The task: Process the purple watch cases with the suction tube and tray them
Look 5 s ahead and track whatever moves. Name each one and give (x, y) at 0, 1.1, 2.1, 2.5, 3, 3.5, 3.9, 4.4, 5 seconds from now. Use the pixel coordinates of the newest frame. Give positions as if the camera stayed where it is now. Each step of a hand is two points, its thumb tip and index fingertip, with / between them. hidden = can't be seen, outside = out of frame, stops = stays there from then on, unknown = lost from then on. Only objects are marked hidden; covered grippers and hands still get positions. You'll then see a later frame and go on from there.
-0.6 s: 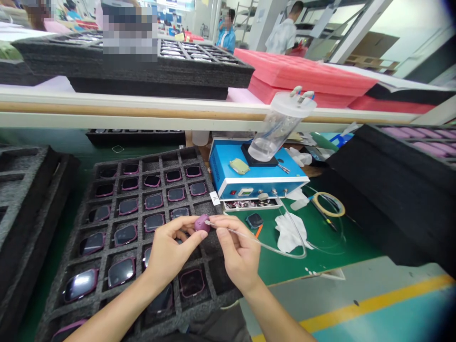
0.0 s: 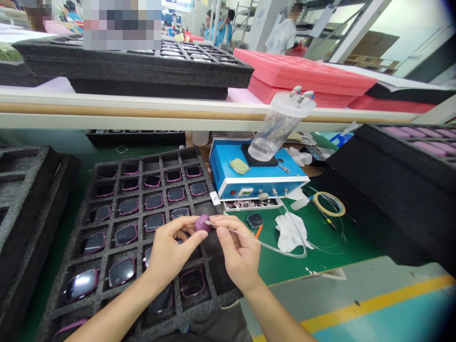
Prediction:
clear suction tube: (276, 250) (278, 251) (279, 249) (280, 253) (286, 234) (291, 240) (280, 244) (271, 238) (271, 238)
purple watch case: (203, 224) (203, 224) (204, 224) (202, 225) (228, 280) stops
purple watch case: (197, 189) (197, 189) (197, 189) (197, 189) (197, 189) (208, 201) (216, 220) stops
left hand: (206, 231)/(205, 220) (206, 231)/(205, 220) (206, 231)/(206, 219) (205, 227)/(204, 219) (228, 253)/(231, 247) (207, 201)/(210, 197) (222, 221)/(216, 213) stops
right hand: (221, 229)/(213, 227) (221, 227)/(213, 227) (221, 227)/(213, 226) (222, 227)/(214, 226) (268, 223)/(261, 219) (242, 216)/(234, 213) (234, 222)/(228, 218) stops

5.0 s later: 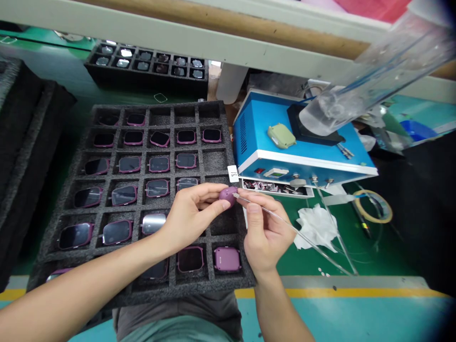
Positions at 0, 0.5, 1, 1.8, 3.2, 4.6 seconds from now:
clear suction tube: (305, 238) (314, 242) (318, 245) (317, 245) (339, 245) (315, 246)
purple watch case: (229, 197) (229, 195) (229, 195) (228, 194) (230, 214) (225, 221)
purple watch case: (212, 135) (212, 135) (212, 135) (212, 135) (212, 135) (229, 196)
left hand: (235, 204)/(233, 190) (236, 203)/(235, 188) (238, 202)/(234, 188) (236, 202)/(233, 189) (227, 213)/(237, 204) (237, 204)/(234, 191)
right hand: (251, 205)/(245, 200) (251, 202)/(244, 198) (250, 201)/(243, 195) (250, 200)/(243, 196) (278, 206)/(271, 200) (251, 205)/(246, 198)

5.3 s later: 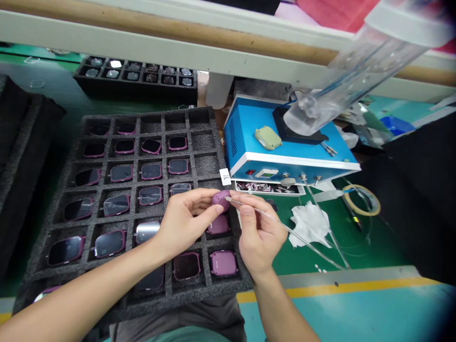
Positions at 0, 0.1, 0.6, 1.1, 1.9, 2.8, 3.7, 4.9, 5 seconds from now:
clear suction tube: (302, 240) (302, 240) (302, 240) (306, 242) (306, 241) (306, 242) (308, 242) (327, 251) (324, 253)
purple watch case: (222, 200) (221, 201) (221, 201) (221, 200) (220, 200) (220, 200) (219, 199) (212, 191) (212, 191)
purple watch case: (187, 266) (187, 266) (187, 266) (187, 266) (187, 266) (187, 266) (187, 266) (200, 236) (217, 207)
left hand: (227, 208)/(227, 195) (228, 208)/(228, 195) (227, 208)/(228, 194) (226, 207)/(226, 193) (227, 208)/(226, 193) (227, 207)/(228, 194) (227, 206)/(225, 194) (197, 245)/(210, 229) (216, 212)/(220, 197)
right hand: (242, 206)/(236, 201) (242, 206)/(236, 201) (242, 207)/(237, 201) (243, 206)/(234, 202) (241, 205)/(232, 202) (240, 205)/(232, 201) (241, 204)/(232, 200) (257, 214)/(249, 207) (256, 213)/(247, 207)

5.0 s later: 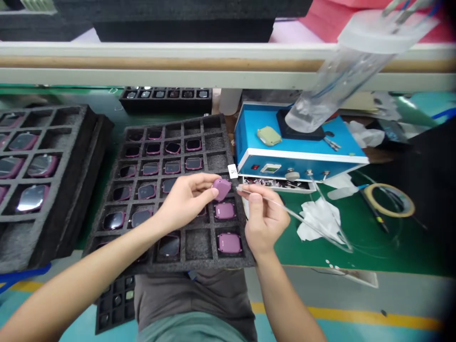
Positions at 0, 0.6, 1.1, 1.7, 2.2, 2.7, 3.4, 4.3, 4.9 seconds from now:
clear suction tube: (306, 223) (289, 217) stops
right hand: (253, 194)/(245, 189) (243, 194)/(236, 189) (242, 193)/(235, 189) (242, 193)/(236, 189) (242, 193)/(236, 189) (241, 194)/(234, 190) stops

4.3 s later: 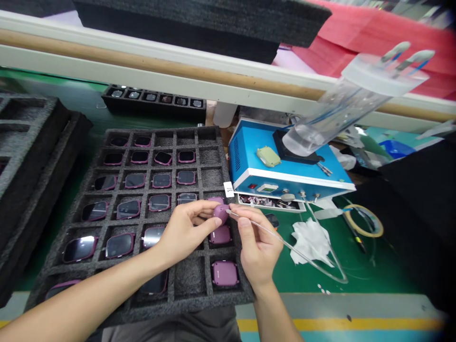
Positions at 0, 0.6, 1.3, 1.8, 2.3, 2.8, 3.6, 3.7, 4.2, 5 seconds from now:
clear suction tube: (299, 254) (299, 253) (316, 267) (315, 264) (314, 261) (299, 254) (296, 252) (296, 252) (296, 252) (299, 255)
purple watch case: (221, 214) (221, 213) (221, 174) (214, 178) stops
purple watch case: hidden hidden (188, 238) (196, 237) (227, 216) (223, 213) stops
left hand: (225, 221)/(225, 206) (224, 219)/(224, 206) (214, 176)/(224, 172) (185, 243)/(194, 239) (221, 218)/(222, 200) (223, 220)/(224, 205) stops
right hand: (241, 219)/(233, 215) (241, 218)/(233, 214) (246, 224)/(239, 221) (245, 223)/(237, 218) (252, 220)/(244, 214) (245, 222)/(240, 215) (245, 222)/(240, 215) (245, 222)/(240, 215) (245, 222)/(239, 216) (242, 222)/(236, 216)

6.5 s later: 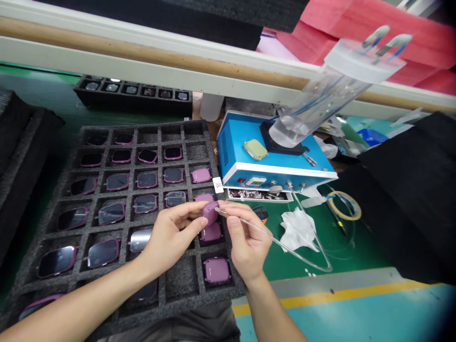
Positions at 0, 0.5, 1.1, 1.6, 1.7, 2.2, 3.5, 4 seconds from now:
clear suction tube: (288, 250) (289, 250) (302, 264) (309, 267) (309, 267) (300, 260) (286, 258) (282, 256)
purple watch case: (211, 212) (211, 212) (215, 210) (219, 209) (219, 208) (214, 211) (196, 156) (196, 156)
purple watch case: (176, 199) (176, 199) (176, 199) (176, 199) (176, 199) (176, 199) (178, 202) (203, 217)
left hand: (212, 219)/(215, 205) (213, 220)/(215, 205) (215, 219)/(213, 202) (219, 216)/(216, 199) (219, 216)/(216, 200) (213, 217)/(211, 202) (173, 207)/(185, 201) (205, 225)/(208, 208)
right hand: (230, 217)/(222, 213) (230, 217)/(223, 213) (231, 223)/(227, 217) (237, 221)/(236, 214) (237, 221)/(235, 214) (232, 220)/(226, 215) (223, 223)/(215, 216) (224, 222)/(217, 217)

